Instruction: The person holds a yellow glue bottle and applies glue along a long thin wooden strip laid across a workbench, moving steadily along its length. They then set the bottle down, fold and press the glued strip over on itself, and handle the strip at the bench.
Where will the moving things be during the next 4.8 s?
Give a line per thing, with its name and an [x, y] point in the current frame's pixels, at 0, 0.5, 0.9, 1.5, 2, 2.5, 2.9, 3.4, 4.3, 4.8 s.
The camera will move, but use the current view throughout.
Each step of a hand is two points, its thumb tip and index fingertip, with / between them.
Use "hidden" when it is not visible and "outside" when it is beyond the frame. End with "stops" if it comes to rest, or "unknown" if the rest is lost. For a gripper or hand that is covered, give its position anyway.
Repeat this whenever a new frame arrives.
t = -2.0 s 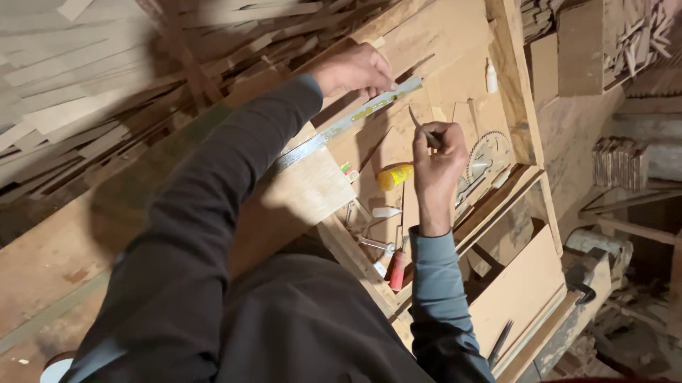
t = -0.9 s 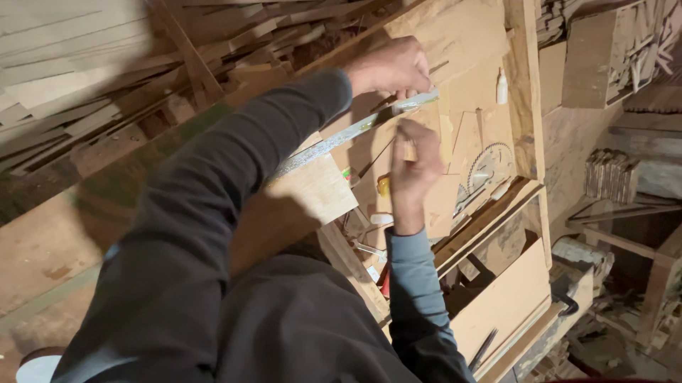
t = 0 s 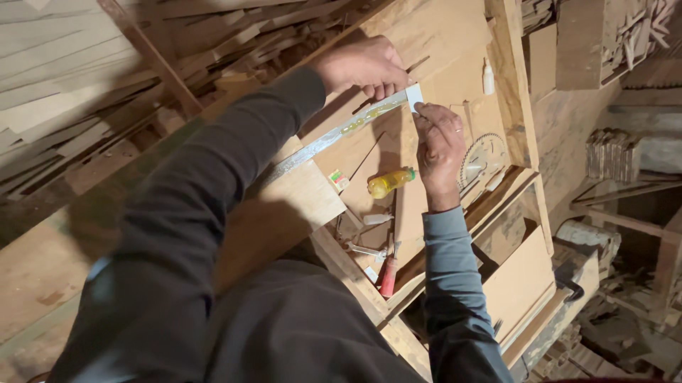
small flat white glue spreader: [416, 103] [404, 114] [411, 126] [402, 111] [373, 129] [352, 145] [391, 116] [402, 112] [304, 181] [378, 126]
right hand: [417, 122]/[415, 118] [406, 139]/[402, 125] [407, 138]/[410, 127] [397, 121]/[400, 112] [372, 138]/[373, 127] [357, 153]/[355, 141] [387, 130]/[387, 119] [391, 118]/[395, 119] [316, 192]/[320, 185] [370, 133]/[375, 125]

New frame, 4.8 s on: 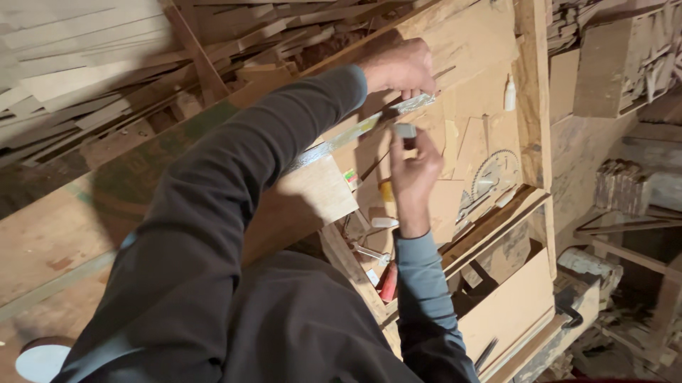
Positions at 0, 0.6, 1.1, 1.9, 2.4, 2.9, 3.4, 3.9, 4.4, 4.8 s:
long thin grey edging strip: [327, 147] [324, 151] [316, 154] [330, 145] [319, 151] [349, 139] [349, 137] [349, 136] [349, 134] [343, 132]
small flat white glue spreader: [402, 129] [376, 141] [336, 165] [432, 124] [342, 164] [315, 187] [351, 147] [371, 128] [419, 154] [438, 118]
left hand: [435, 92]/[421, 93] [431, 91]/[419, 94] [433, 92]/[421, 93] [434, 91]/[423, 93] [437, 91]/[425, 92] [445, 97]/[431, 96] [375, 163]/[371, 156] [373, 169]/[371, 158] [442, 90]/[436, 88] [448, 82]/[436, 85]
right hand: [393, 135]/[399, 127] [381, 139]/[386, 133] [343, 164]/[349, 160] [421, 128]/[425, 127] [347, 166]/[350, 156] [318, 196]/[322, 187] [362, 149]/[365, 148] [382, 146]/[385, 149] [418, 174]/[425, 181] [442, 145]/[441, 136]

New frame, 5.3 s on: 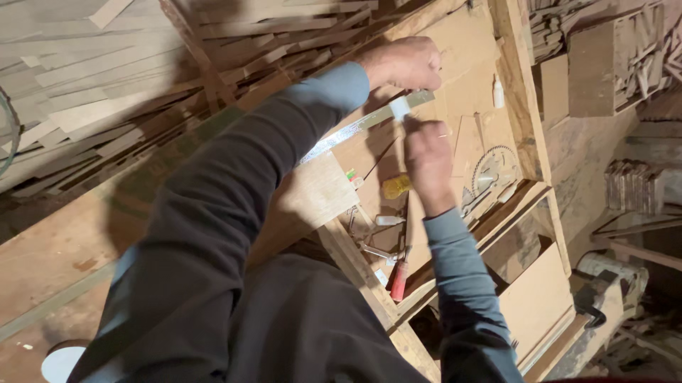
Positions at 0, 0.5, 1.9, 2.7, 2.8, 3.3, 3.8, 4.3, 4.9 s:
long thin grey edging strip: [336, 138] [332, 140] [320, 146] [297, 149] [304, 141] [121, 232] [145, 203] stops
small flat white glue spreader: [402, 111] [425, 144] [344, 151] [365, 197] [387, 191] [387, 98] [393, 68] [402, 83] [397, 99]
round white disc: [66, 363] [66, 363] [66, 363] [66, 363] [66, 363] [66, 363] [57, 365] [148, 285] [287, 171]
left hand: [429, 82]/[418, 84] [426, 78]/[410, 72] [429, 75]/[421, 70] [437, 72]/[430, 62] [416, 74]/[410, 64] [372, 69]/[354, 58] [125, 295]/[70, 310] [182, 287]/[134, 275] [301, 194]/[288, 149]
right hand: [405, 137]/[403, 137] [419, 141]/[424, 141] [329, 160]/[335, 158] [356, 193]/[375, 190] [383, 192]/[408, 183] [393, 100]/[410, 88] [401, 68]/[409, 63] [406, 79]/[426, 65] [400, 95]/[418, 81]

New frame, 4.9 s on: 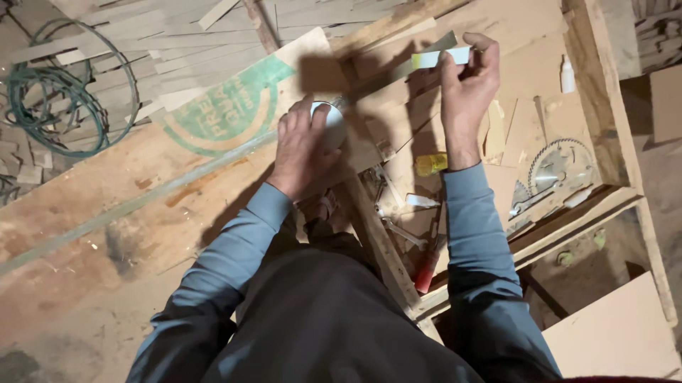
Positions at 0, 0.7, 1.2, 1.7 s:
small flat white glue spreader: [441, 59] [501, 173] [458, 193] hidden
left hand: [336, 156]/[327, 105] [331, 164]/[319, 121] [279, 230]/[282, 224] [205, 325]/[201, 315]
right hand: [445, 55]/[464, 38] [502, 188]/[509, 193] [469, 212]/[476, 206] [279, 241]/[273, 248]

